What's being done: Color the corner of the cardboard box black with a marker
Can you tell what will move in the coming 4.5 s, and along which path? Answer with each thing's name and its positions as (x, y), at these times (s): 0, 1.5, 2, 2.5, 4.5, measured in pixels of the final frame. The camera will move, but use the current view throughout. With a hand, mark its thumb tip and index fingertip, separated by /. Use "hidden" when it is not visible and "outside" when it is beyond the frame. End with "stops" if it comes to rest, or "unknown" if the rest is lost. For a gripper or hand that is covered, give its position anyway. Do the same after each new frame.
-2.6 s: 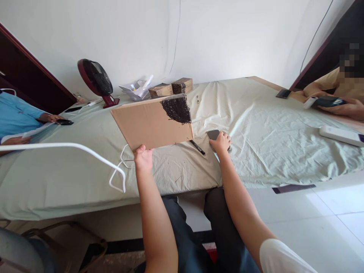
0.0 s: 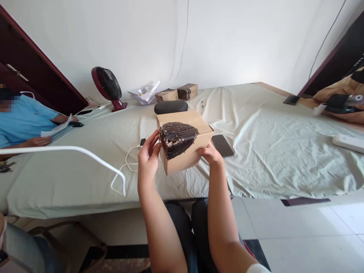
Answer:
cardboard box with a black corner: (183, 141) (191, 147) (191, 141) (196, 142) (180, 136)
left hand: (161, 141)/(158, 132) (168, 148)/(166, 130) (161, 140)/(172, 129) (170, 145)/(169, 127) (168, 152)/(161, 132)
right hand: (198, 150)/(193, 132) (206, 131)/(198, 126) unknown

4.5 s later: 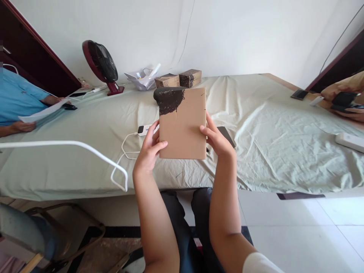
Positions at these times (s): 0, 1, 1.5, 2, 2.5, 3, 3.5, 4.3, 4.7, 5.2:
cardboard box with a black corner: (182, 124) (180, 126) (178, 125) (183, 141) (176, 147) (173, 145) (176, 141) stops
black marker: (208, 150) hidden hidden hidden hidden hidden (201, 139) (200, 141) (217, 118) (222, 126)
left hand: (168, 140)/(161, 118) (163, 129)/(174, 129) (147, 129)/(161, 126) (164, 138)/(158, 124) (174, 144)/(163, 132) (167, 141)/(157, 135) (174, 143)/(165, 137) (168, 142)/(159, 136) (170, 145)/(162, 138) (175, 145)/(158, 121)
right hand: (199, 125)/(202, 109) (182, 146)/(194, 102) (202, 116)/(199, 108) (191, 138)/(192, 117) (187, 147)/(182, 128) (193, 121)/(185, 122) (200, 142)/(200, 136) (205, 146)/(202, 135) (217, 118)/(219, 112) (211, 116)/(206, 116)

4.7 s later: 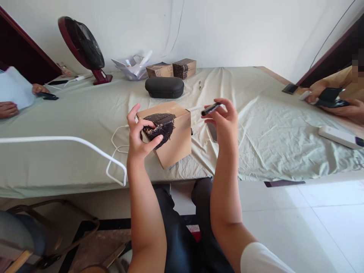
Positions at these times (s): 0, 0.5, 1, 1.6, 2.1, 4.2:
cardboard box with a black corner: (167, 134) (168, 134) (167, 134) (167, 133) (169, 137) (159, 130)
black marker: (211, 109) (216, 116) (204, 123) (212, 125) (202, 116) (196, 146)
left hand: (163, 136)/(154, 129) (167, 136)/(149, 112) unknown
right hand: (210, 109)/(213, 102) (204, 106)/(199, 106) (188, 113)/(190, 117) (187, 118)/(190, 121) (179, 110)/(184, 119) (193, 142)/(194, 139)

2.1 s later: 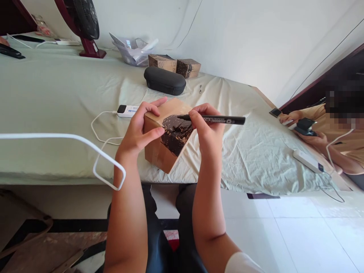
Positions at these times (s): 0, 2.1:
cardboard box with a black corner: (169, 135) (156, 125)
black marker: (213, 119) (189, 149)
left hand: (165, 129)/(157, 118) (153, 132)/(143, 106)
right hand: (189, 107)/(192, 118) (187, 144)/(188, 141)

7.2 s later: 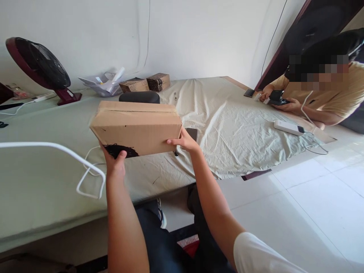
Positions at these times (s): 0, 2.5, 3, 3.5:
cardboard box with a black corner: (139, 130) (148, 125) (143, 133) (155, 142)
right hand: (164, 141)/(165, 118) (157, 149)/(159, 124) (151, 131)/(153, 113) (162, 117)/(164, 113)

